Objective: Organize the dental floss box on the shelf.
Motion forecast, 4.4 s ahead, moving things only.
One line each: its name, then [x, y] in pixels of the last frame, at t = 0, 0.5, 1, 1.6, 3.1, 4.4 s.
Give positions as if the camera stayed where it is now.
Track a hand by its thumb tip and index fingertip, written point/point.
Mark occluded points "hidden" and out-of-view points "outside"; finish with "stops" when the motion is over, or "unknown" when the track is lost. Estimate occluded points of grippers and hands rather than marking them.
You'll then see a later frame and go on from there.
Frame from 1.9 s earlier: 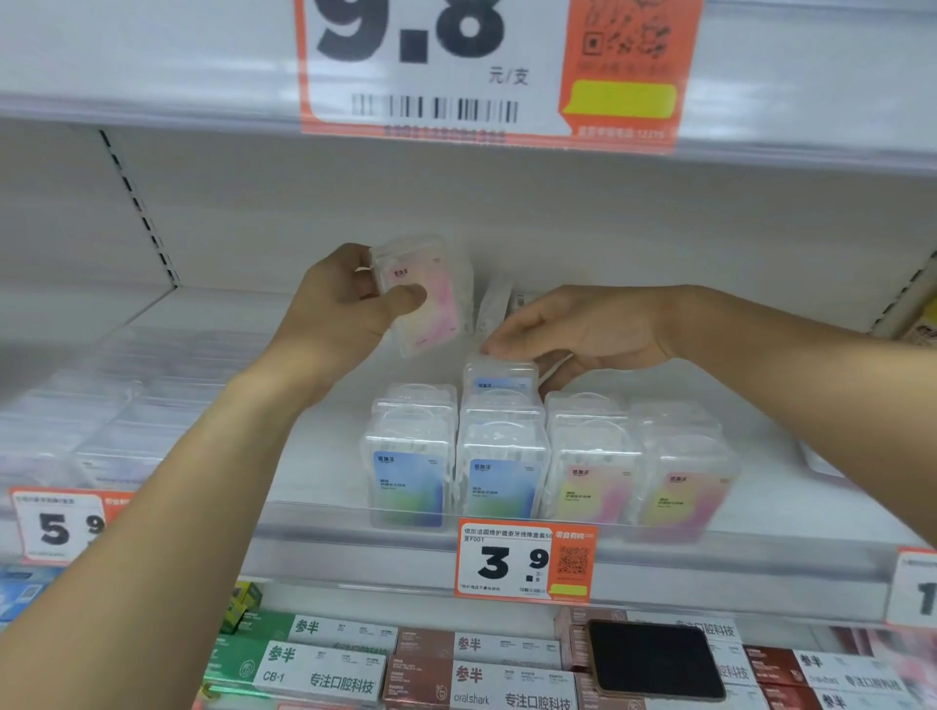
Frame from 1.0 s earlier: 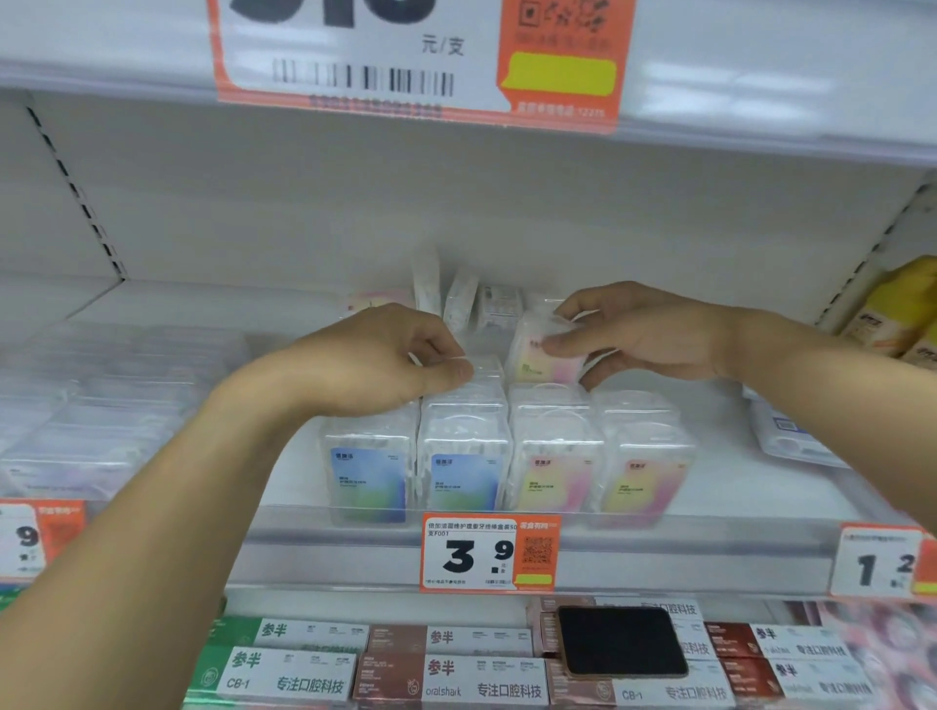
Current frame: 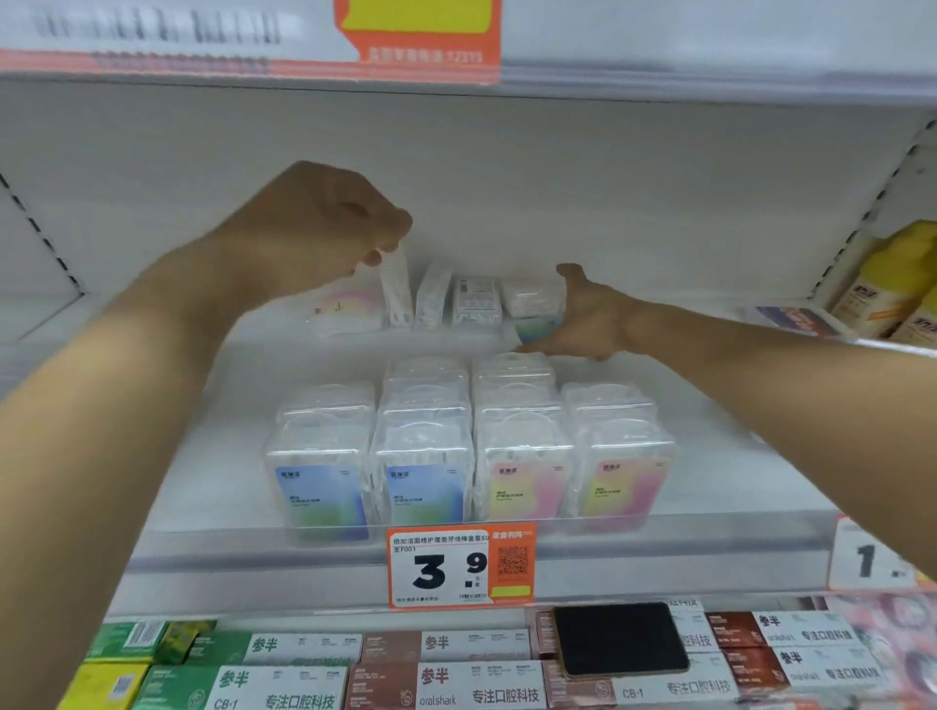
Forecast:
pink-label clear floss box: [395, 285] [378, 274] [286, 253] [243, 266] [596, 372] [593, 369]
blue-label clear floss box: [534, 331] [558, 284] [485, 275] [329, 386] hidden [338, 377]
pink-label clear floss box: [530, 297] [530, 297] [530, 297] [530, 297] [530, 297] [589, 304]
left hand: [406, 221]/[403, 232] [365, 284]/[371, 225] [253, 266]/[258, 214] [191, 231]/[194, 216] [437, 360]/[428, 372] [440, 314]/[412, 299]
right hand: [509, 350]/[554, 264] [552, 346]/[535, 244] [479, 242]/[479, 229] [319, 381]/[320, 362] [600, 365]/[581, 366] [617, 298]/[618, 279]

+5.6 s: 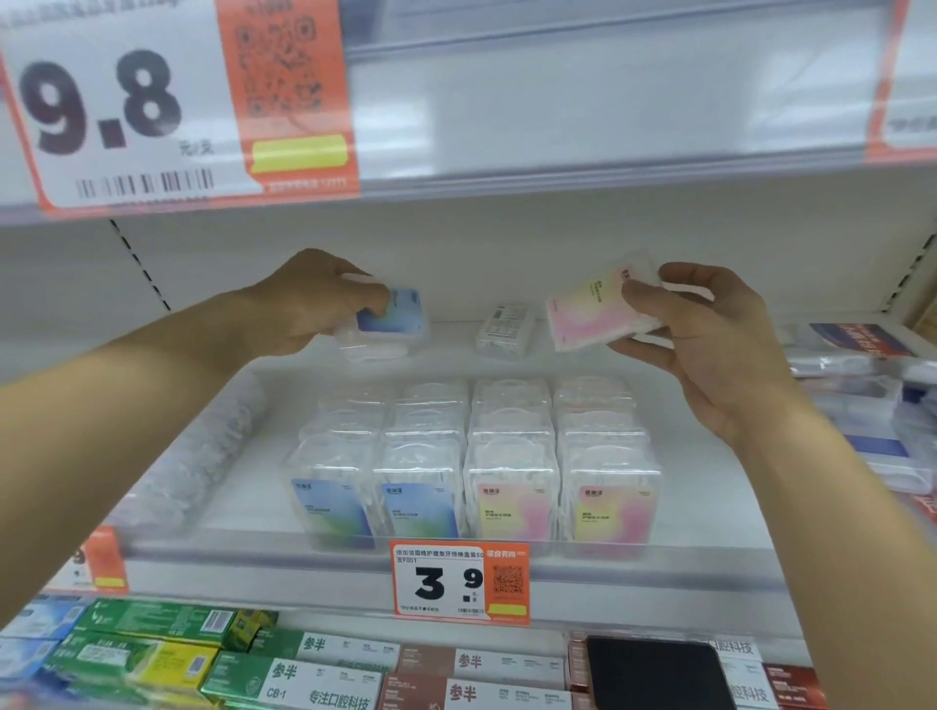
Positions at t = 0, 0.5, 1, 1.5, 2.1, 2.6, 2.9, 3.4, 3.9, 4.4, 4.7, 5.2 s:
pink-label clear floss box: [603, 303] [538, 335] [504, 365] stops
blue-label clear floss box: [385, 315] [409, 319] [430, 377] stops
pink-label clear floss box: [373, 348] [373, 348] [373, 348] [373, 348] [373, 348] [386, 320] [381, 347] [328, 342] [360, 363] [338, 307] [269, 263] [318, 269]
blue-label clear floss box: [507, 328] [507, 328] [507, 328] [507, 328] [507, 328] [501, 312] [513, 329] [576, 307] [592, 350] [487, 285] [362, 358] [362, 383]
left hand: [386, 303]/[383, 289] [407, 330]/[416, 287] [447, 361]/[452, 367] [446, 364]/[460, 369] [388, 374]/[385, 391] [404, 337]/[393, 297] [387, 371]/[364, 349] [353, 333]/[349, 302] [385, 334]/[375, 359] [326, 252]/[334, 290] [236, 223]/[257, 231] [287, 212]/[292, 218]
right hand: [627, 287]/[651, 271] [540, 317]/[546, 287] [513, 351]/[506, 355] [514, 357]/[505, 357] [542, 342]/[546, 358] [482, 340]/[500, 291] [513, 344]/[510, 315] [608, 263]/[598, 296] [607, 325]/[593, 341] [505, 255]/[513, 262] [375, 331]/[385, 341] [388, 351]/[400, 371]

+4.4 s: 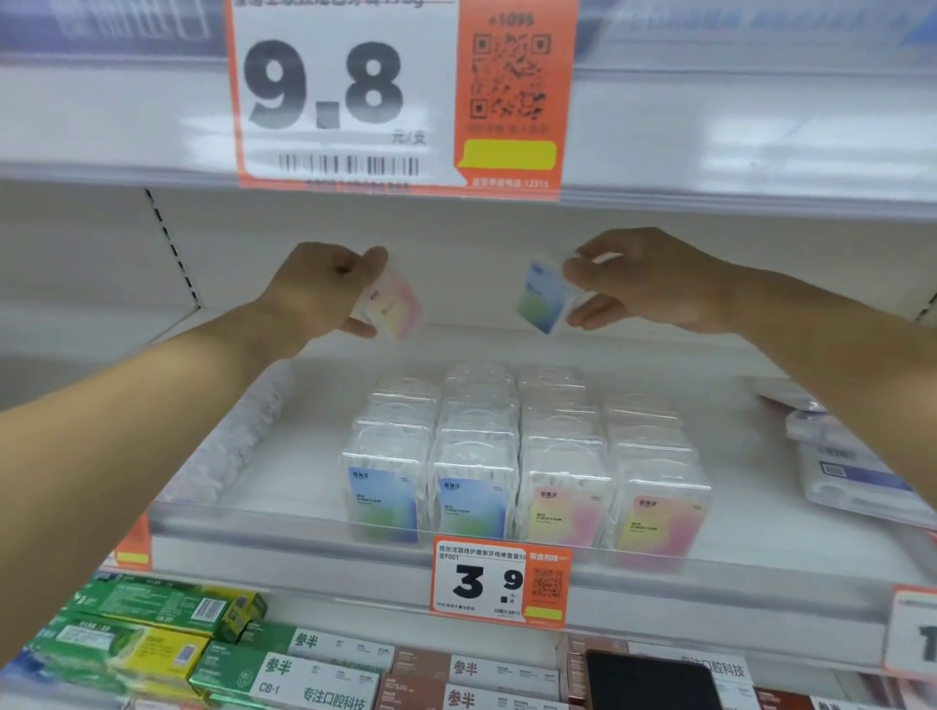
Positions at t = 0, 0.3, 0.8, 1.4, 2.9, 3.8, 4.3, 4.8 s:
pink-label clear floss box: [389, 302] [333, 252] [386, 263] [649, 320] [653, 390] stops
blue-label clear floss box: [546, 296] [416, 354] [413, 379] [412, 381] hidden hidden hidden hidden
red and blue floss box: hidden hidden hidden hidden [914, 482] [897, 465] [859, 476] [896, 497]
left hand: [385, 247]/[383, 285] [308, 210]/[322, 220] [363, 205]/[363, 211] [532, 315]/[507, 343] outside [900, 406]/[857, 427] [908, 532]/[855, 428] outside/[893, 450]
right hand: [562, 269]/[566, 276] [427, 329]/[432, 339] [438, 350]/[442, 370] [665, 332]/[665, 301] outside outside outside outside

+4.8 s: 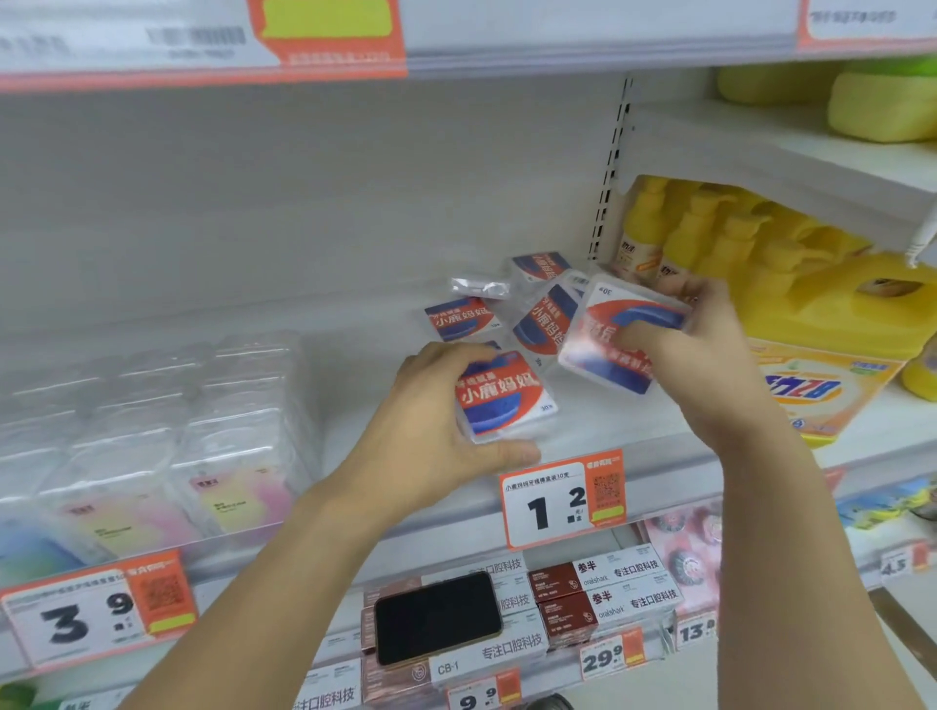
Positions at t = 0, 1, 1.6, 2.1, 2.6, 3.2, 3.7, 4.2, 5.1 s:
red and blue floss box: [502, 395] [532, 428] [537, 424] stops
red and blue floss box: [622, 334] [625, 399] [611, 399] [625, 408] stops
red and blue floss box: [481, 360] [481, 360] [481, 360] [481, 360] [489, 364] [492, 364] [485, 356] [487, 336] [519, 327]
red and blue floss box: [546, 319] [546, 319] [546, 319] [546, 319] [553, 317] [578, 336] [572, 335] [576, 335] [591, 315]
left hand: [540, 453]/[503, 351] [545, 435]/[527, 372] [551, 433]/[532, 367] [554, 432]/[537, 365] [512, 396]/[502, 347] [475, 378]/[494, 351] [493, 369]/[482, 336] [461, 313]/[457, 328] [535, 316]/[503, 262]
right hand: [611, 332]/[649, 291] [632, 353]/[685, 422] [601, 381]/[648, 381] [597, 417]/[605, 383] [548, 338]/[568, 277] [622, 327]/[614, 304] [593, 336]/[613, 293] [602, 331]/[617, 306] [603, 320]/[627, 282]

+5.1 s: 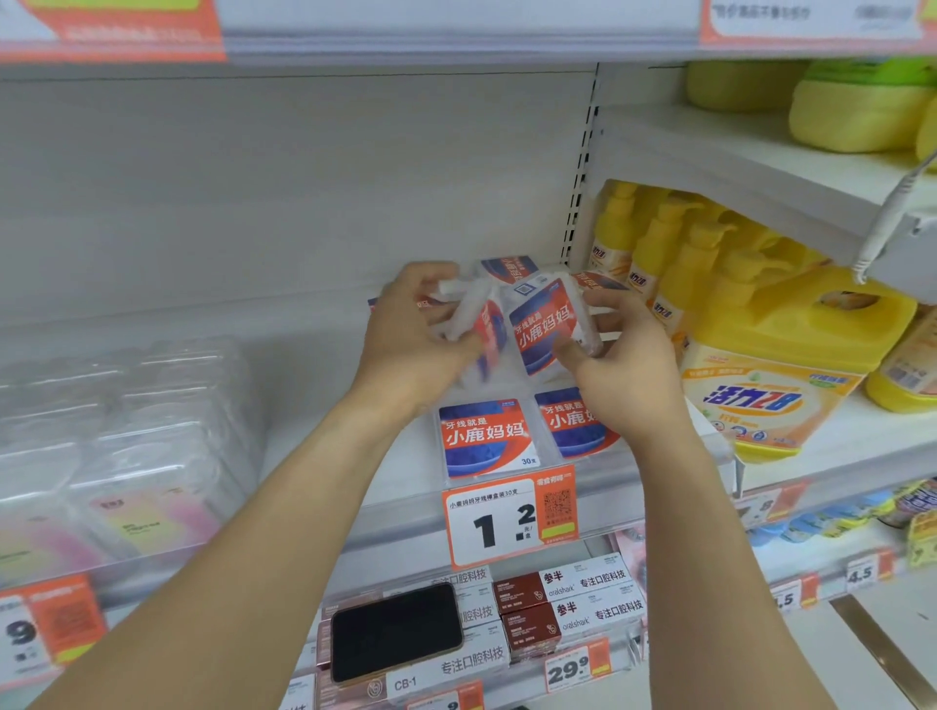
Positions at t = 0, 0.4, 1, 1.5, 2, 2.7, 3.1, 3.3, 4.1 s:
red and blue floss box: [477, 334] [484, 342] [439, 362] [447, 362] [447, 362] [461, 365] stops
red and blue floss box: [548, 324] [553, 332] [554, 353] [552, 360] [552, 360] [535, 355] stops
red and blue floss box: [600, 284] [600, 284] [600, 284] [600, 284] [600, 284] [600, 284] [600, 284] [600, 284] [588, 356]
red and blue floss box: [537, 295] [537, 295] [537, 295] [528, 296] [479, 288] [475, 283] [475, 283] [475, 283] [481, 274]
red and blue floss box: [436, 284] [436, 284] [436, 284] [436, 284] [409, 279] stops
left hand: [488, 324]/[456, 267] [478, 273]/[476, 281] [564, 370]/[546, 318] [562, 401]/[554, 336] [563, 402]/[555, 338] [507, 418]/[496, 355] [513, 417]/[503, 356] [514, 415]/[500, 360] [487, 289]/[484, 244]
right hand: [560, 329]/[586, 289] [569, 324]/[587, 297] [567, 337]/[591, 366] [505, 317]/[537, 269] [474, 313]/[489, 266] [541, 376]/[540, 348] [536, 384]/[538, 354] [542, 341]/[544, 300] [571, 387]/[573, 352]

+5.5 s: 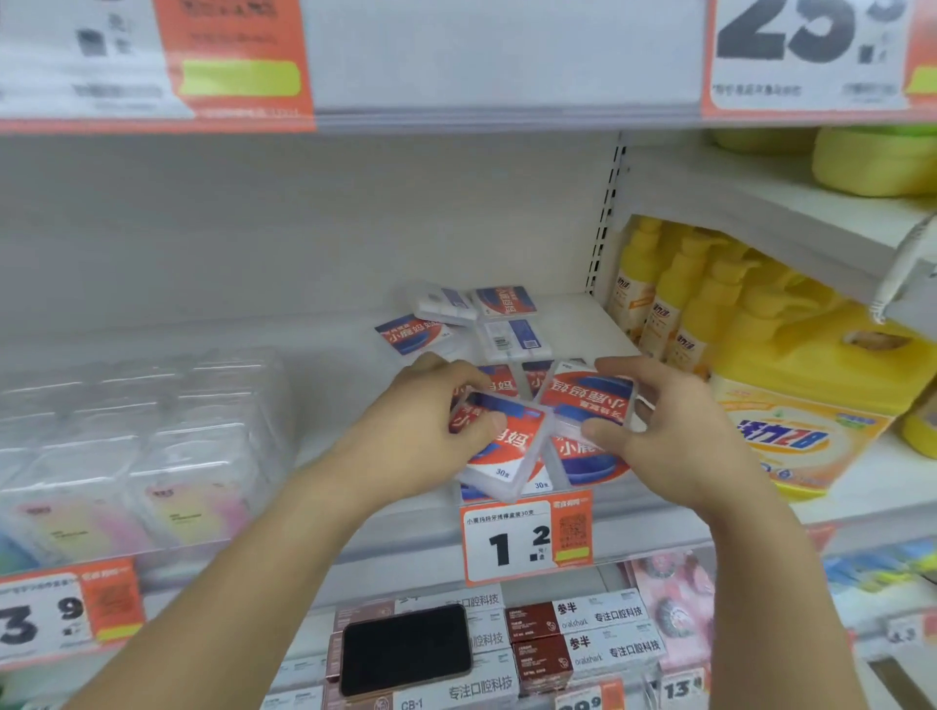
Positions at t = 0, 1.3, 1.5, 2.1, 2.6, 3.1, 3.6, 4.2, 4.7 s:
red and blue floss box: [413, 335] [413, 335] [413, 335] [413, 335] [414, 340] [397, 328] [476, 334] [483, 358] [484, 372]
red and blue floss box: [589, 401] [596, 428] stops
red and blue floss box: [512, 338] [512, 338] [512, 338] [512, 338] [493, 333] [541, 308] [566, 353] [574, 339] [563, 364]
left hand: [500, 411]/[494, 377] [541, 475]/[490, 392] [552, 482]/[496, 408] [549, 498]/[496, 412] [445, 336]/[421, 302] [434, 363]/[393, 317] [487, 364]/[495, 298] [484, 344]/[479, 322] [481, 362]/[476, 347]
right hand: [585, 425]/[596, 362] [599, 420]/[622, 382] [598, 422]/[618, 375] [601, 413]/[626, 385] [473, 347]/[511, 303] [550, 325]/[533, 293] [579, 375]/[576, 346] [568, 282]/[556, 271] [563, 354]/[562, 337]

